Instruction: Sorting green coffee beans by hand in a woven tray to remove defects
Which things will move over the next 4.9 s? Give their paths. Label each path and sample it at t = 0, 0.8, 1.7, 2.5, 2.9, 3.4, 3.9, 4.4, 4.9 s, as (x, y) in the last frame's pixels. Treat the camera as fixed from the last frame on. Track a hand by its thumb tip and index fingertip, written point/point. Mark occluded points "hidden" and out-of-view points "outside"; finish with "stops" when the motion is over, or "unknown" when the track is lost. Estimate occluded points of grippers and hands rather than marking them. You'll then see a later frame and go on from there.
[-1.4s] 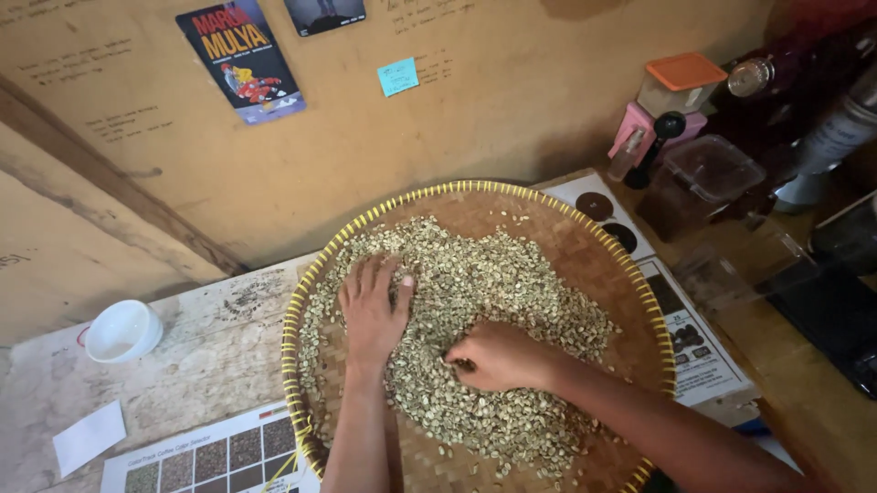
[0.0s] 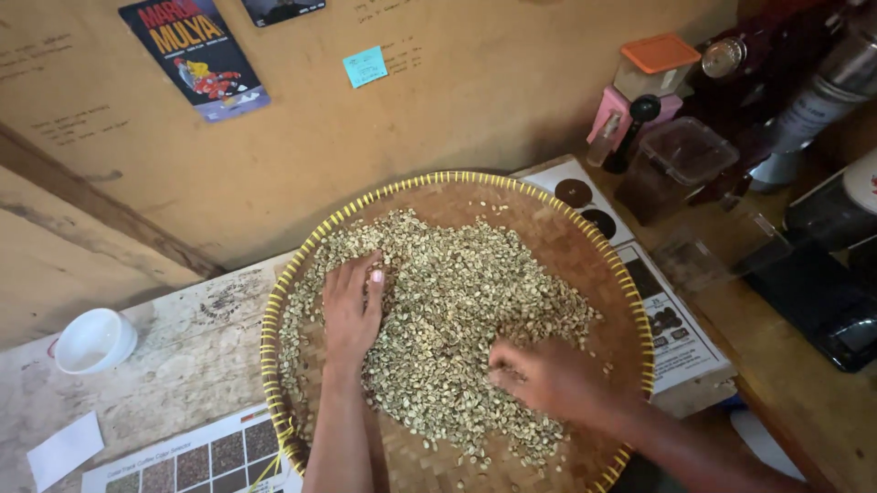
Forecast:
pile of green coffee beans: (452, 322) (474, 330) (472, 330) (472, 330) (456, 323) (459, 329) (463, 338) stops
left hand: (375, 277)/(377, 258) (434, 297)/(443, 274) (367, 277)/(368, 258) (343, 279)/(349, 259) (253, 295)/(262, 267) (266, 291)/(275, 262) (305, 280)/(312, 258) (319, 277)/(323, 254) (412, 286)/(403, 265)
right hand: (495, 377)/(497, 375) (483, 464)/(494, 463) (605, 270)/(603, 276) (525, 350)/(507, 303) outside/(361, 460) (405, 358)/(407, 328) (406, 263)/(411, 227) (389, 353)/(378, 340) (500, 294)/(490, 258)

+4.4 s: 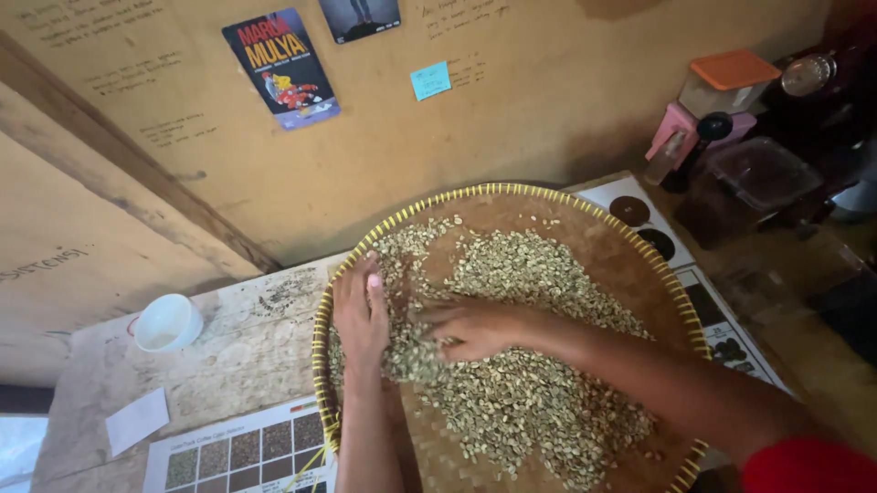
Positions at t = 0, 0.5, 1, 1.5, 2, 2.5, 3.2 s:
left hand: (373, 278)/(377, 256) (460, 293)/(452, 271) (446, 285)/(461, 268) (439, 288)/(448, 270) (438, 286)/(448, 265) stops
right hand: (437, 358)/(426, 344) (550, 308)/(541, 271) (509, 401)/(481, 365) (505, 400)/(489, 373) (496, 384)/(477, 378) (475, 379)/(469, 379) (460, 386)/(454, 384)

